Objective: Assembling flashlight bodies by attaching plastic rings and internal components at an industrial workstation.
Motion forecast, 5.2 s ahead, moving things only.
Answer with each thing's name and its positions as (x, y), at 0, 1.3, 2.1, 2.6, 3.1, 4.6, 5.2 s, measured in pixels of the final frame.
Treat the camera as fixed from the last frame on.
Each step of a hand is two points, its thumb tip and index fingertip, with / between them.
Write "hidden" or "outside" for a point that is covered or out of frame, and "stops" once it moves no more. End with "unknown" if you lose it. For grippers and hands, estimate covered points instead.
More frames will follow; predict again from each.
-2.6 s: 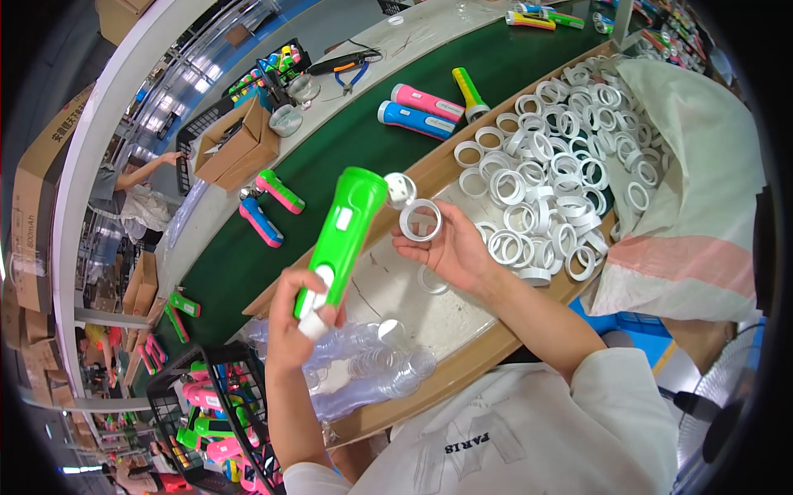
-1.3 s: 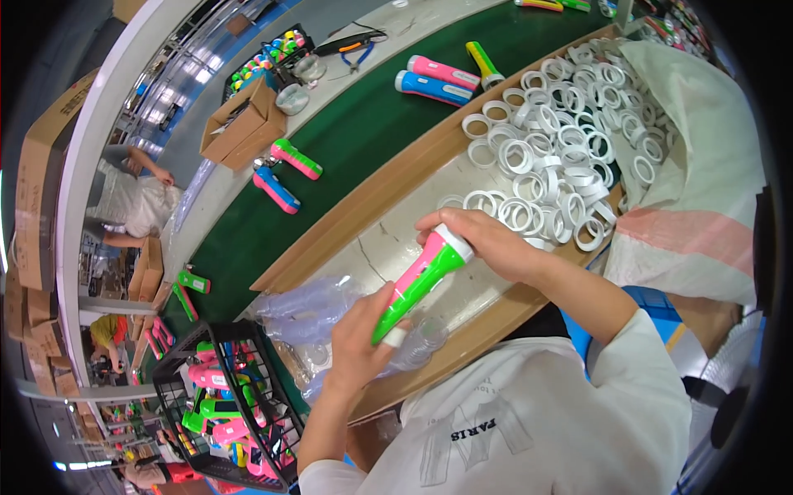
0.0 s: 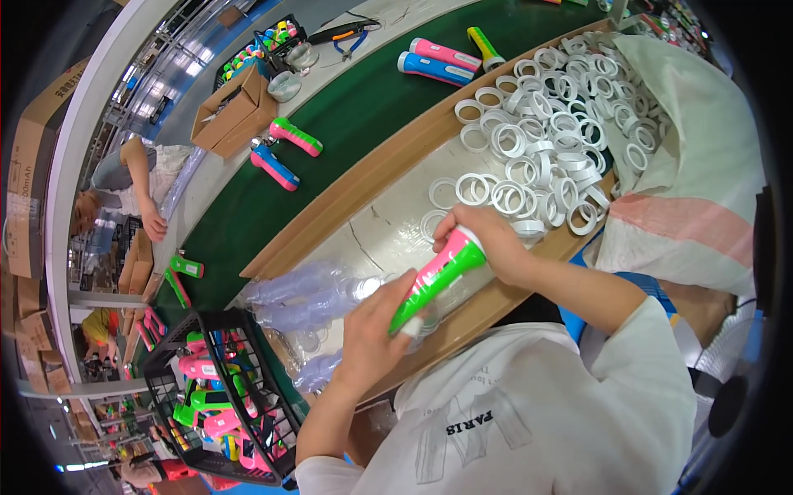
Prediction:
green and pink flashlight: (436, 278) (455, 305) (418, 274) (424, 298) (431, 312) (484, 227) (495, 223)
white ring with clear lens: (472, 239) (457, 251) (446, 242) (421, 241) (431, 250) (537, 142) (539, 159)
left hand: (421, 317)/(413, 275) (474, 361)/(471, 311) (408, 319)/(420, 267) (423, 310)/(417, 282) (449, 341)/(450, 310) (517, 251)/(499, 204) (530, 255)/(501, 209)
right hand: (456, 209)/(437, 237) (460, 240)/(428, 240) (425, 212)/(412, 238) (419, 227)/(404, 227) (434, 245)/(416, 235) (548, 138)/(525, 126) (548, 151)/(533, 142)

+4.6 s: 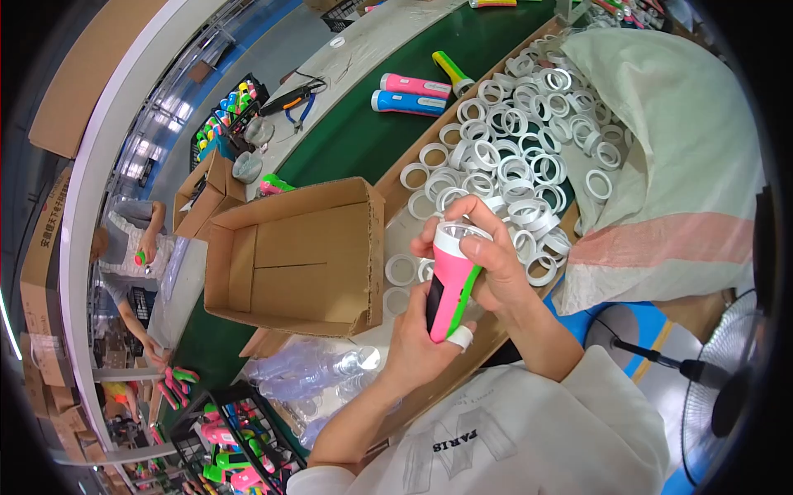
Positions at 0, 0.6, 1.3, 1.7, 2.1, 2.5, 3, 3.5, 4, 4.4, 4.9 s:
green and pink flashlight: (452, 282) (464, 270) (380, 94) stops
shallow cardboard box: (295, 260) (295, 260) (295, 260) (299, 253) (369, 285) (410, 236) (463, 233) (571, 164) (540, 124) (541, 119) (543, 141)
woven sack with pink stripe: (663, 173) (663, 173) (663, 173) (663, 173) (701, 188) (694, 169) (706, 163) (734, 140) (718, 153) (708, 176) (704, 159)
left hand: (468, 327)/(444, 286) (482, 327)/(451, 285) (255, 335)/(231, 342) (251, 309)/(242, 301) (257, 290)/(257, 270) (311, 214)/(297, 192) (364, 172)/(345, 152) (527, 104)/(478, 85) (548, 159)/(494, 143) (572, 194)/(595, 145) (585, 218)/(581, 216)
right hand: (471, 237)/(452, 216) (480, 238)/(471, 219) (538, 234)/(546, 195) (561, 260)/(571, 214) (609, 150)/(614, 116) (587, 295)/(586, 239) (689, 108)/(687, 111) unknown

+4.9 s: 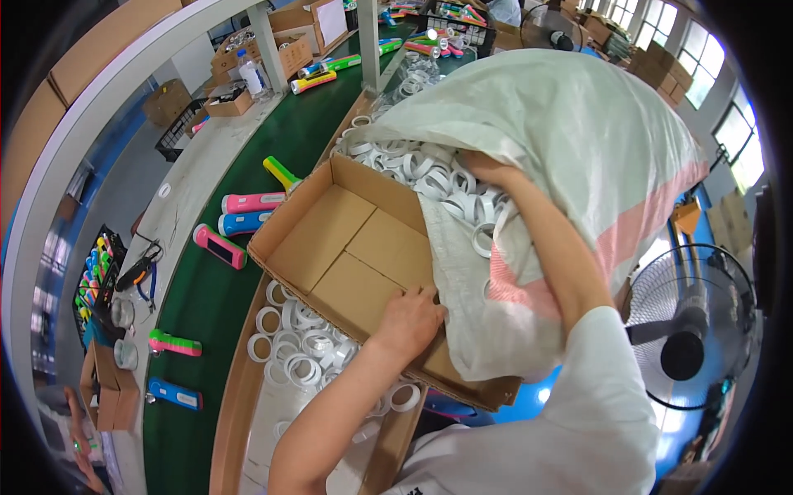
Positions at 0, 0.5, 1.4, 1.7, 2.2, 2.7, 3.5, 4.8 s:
shallow cardboard box: (365, 266) (404, 304) stops
woven sack with pink stripe: (558, 173) (564, 164) (531, 164) stops
bunch of white plastic rings: hidden (478, 194) (439, 185) (379, 198) (384, 280) (384, 280) (384, 280) hidden
bunch of white plastic rings: hidden hidden hidden hidden (407, 166) (418, 192) (409, 208) (385, 267)
left hand: (437, 318)/(433, 315) (410, 175)/(405, 175) (412, 129)/(417, 155) (341, 152)/(353, 170) (379, 158)/(380, 154) (399, 143)/(385, 134) (399, 154)/(399, 183) (349, 183)/(328, 182)
right hand: (460, 154)/(461, 139) (520, 141)/(520, 140) (448, 144)/(435, 147) (406, 221)/(398, 171) (453, 205)/(423, 184) (450, 162)/(457, 153) (450, 174)/(425, 176) (432, 198)/(438, 195)

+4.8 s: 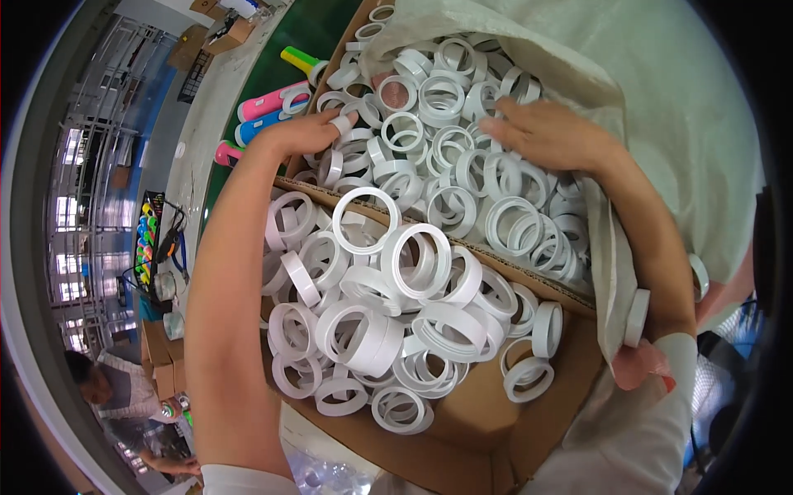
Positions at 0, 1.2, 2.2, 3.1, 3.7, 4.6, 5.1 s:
bunch of white plastic rings: (434, 155) (400, 197) (307, 318) hidden hidden hidden hidden
bunch of white plastic rings: hidden hidden (438, 120) (438, 120) (438, 120) (465, 103) (420, 210)
white plastic ring: (699, 277) (699, 277) (699, 277) (619, 259) (467, 348) hidden hidden
left hand: (361, 116)/(342, 112) (381, 146)/(372, 165) (228, 392)/(209, 374) (477, 440)/(499, 435) (402, 396)/(427, 370) (430, 55)/(405, 45) (405, 165)/(400, 184)
right hand: (481, 136)/(495, 123) (420, 131)/(381, 162) (416, 386)/(417, 348) (614, 290)/(613, 253) (508, 369)/(454, 281) (460, 30)/(453, 14) (396, 158)/(386, 158)

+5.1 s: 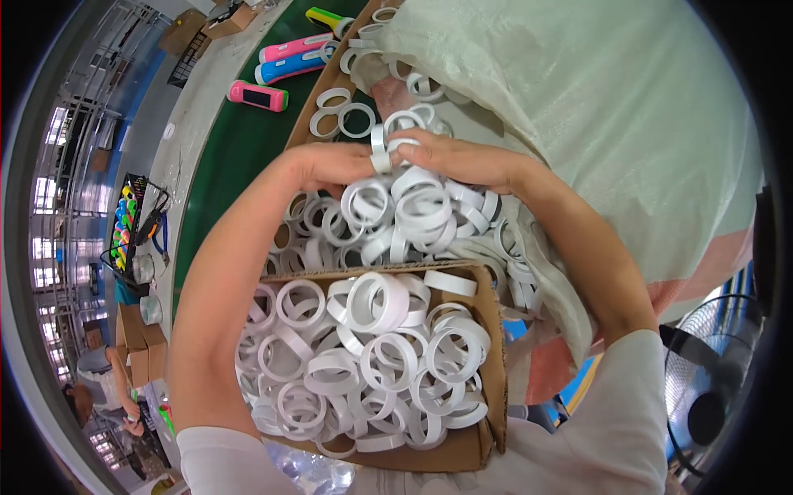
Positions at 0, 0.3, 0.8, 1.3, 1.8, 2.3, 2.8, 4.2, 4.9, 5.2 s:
shallow cardboard box: (365, 365) (365, 365) (365, 365) (365, 365) (319, 363) (314, 345) (222, 385) (178, 435) (155, 456) (155, 456)
bunch of white plastic rings: (409, 204) (369, 249) (259, 253) (286, 327) (296, 322) (296, 322) hidden hidden hidden hidden
white plastic ring: hidden hidden hidden (178, 305) (178, 305) (178, 305) (178, 305) (178, 305) (258, 204) (203, 134)
left hand: (402, 158)/(392, 177) (360, 222)/(365, 250) (203, 233)/(246, 245) (243, 408)/(230, 355) (241, 442)/(210, 426) (250, 430)/(240, 414) (239, 489)/(232, 482) (182, 441)/(168, 441) (207, 337)/(199, 326) (235, 239)/(214, 215)
right hand: (399, 149)/(384, 150) (345, 206)/(345, 210) (203, 245)/(218, 242) (290, 395)/(247, 390) (290, 414)/(247, 420) (299, 420)/(253, 407) (374, 350)/(366, 337) (397, 394)/(390, 382) (385, 397)/(385, 388) (378, 408)/(380, 396)

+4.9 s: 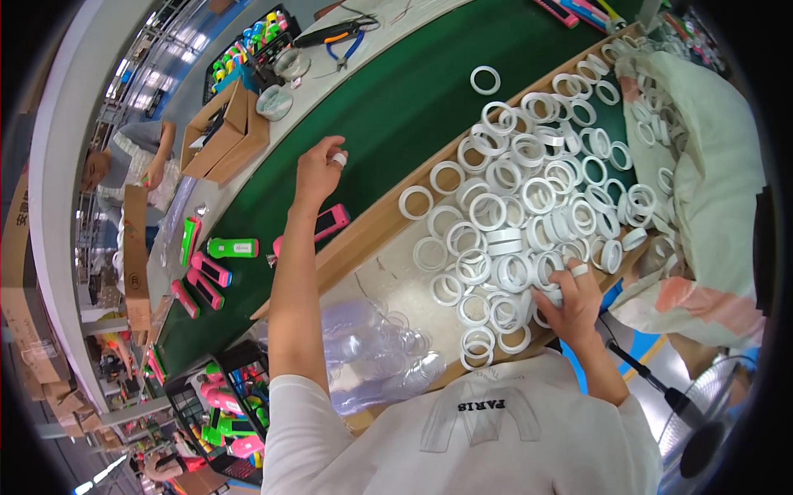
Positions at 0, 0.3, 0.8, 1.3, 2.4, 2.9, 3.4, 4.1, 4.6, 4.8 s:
white plastic ring: (484, 79) outside outside stops
white plastic ring: hidden hidden hidden hidden (628, 28) (620, 25) (578, 37) (544, 30) (533, 29) (527, 33)
left hand: (349, 152)/(348, 137) (470, 84)/(463, 54) (498, 98)/(496, 93) (360, 257)/(359, 237) (450, 332)/(432, 310) (451, 327)/(430, 305) (449, 320)/(444, 299) (364, 219)/(352, 193) (387, 219)/(367, 190) (394, 215)/(375, 185)
right hand: (539, 294)/(557, 279) (534, 300)/(550, 286) (532, 303)/(550, 286) (544, 304)/(560, 285) (610, 28)/(613, 25) (608, 31)/(610, 31) (578, 26)/(578, 22) (578, 95)/(566, 83) (530, 36)/(531, 37) (532, 40)/(530, 38)

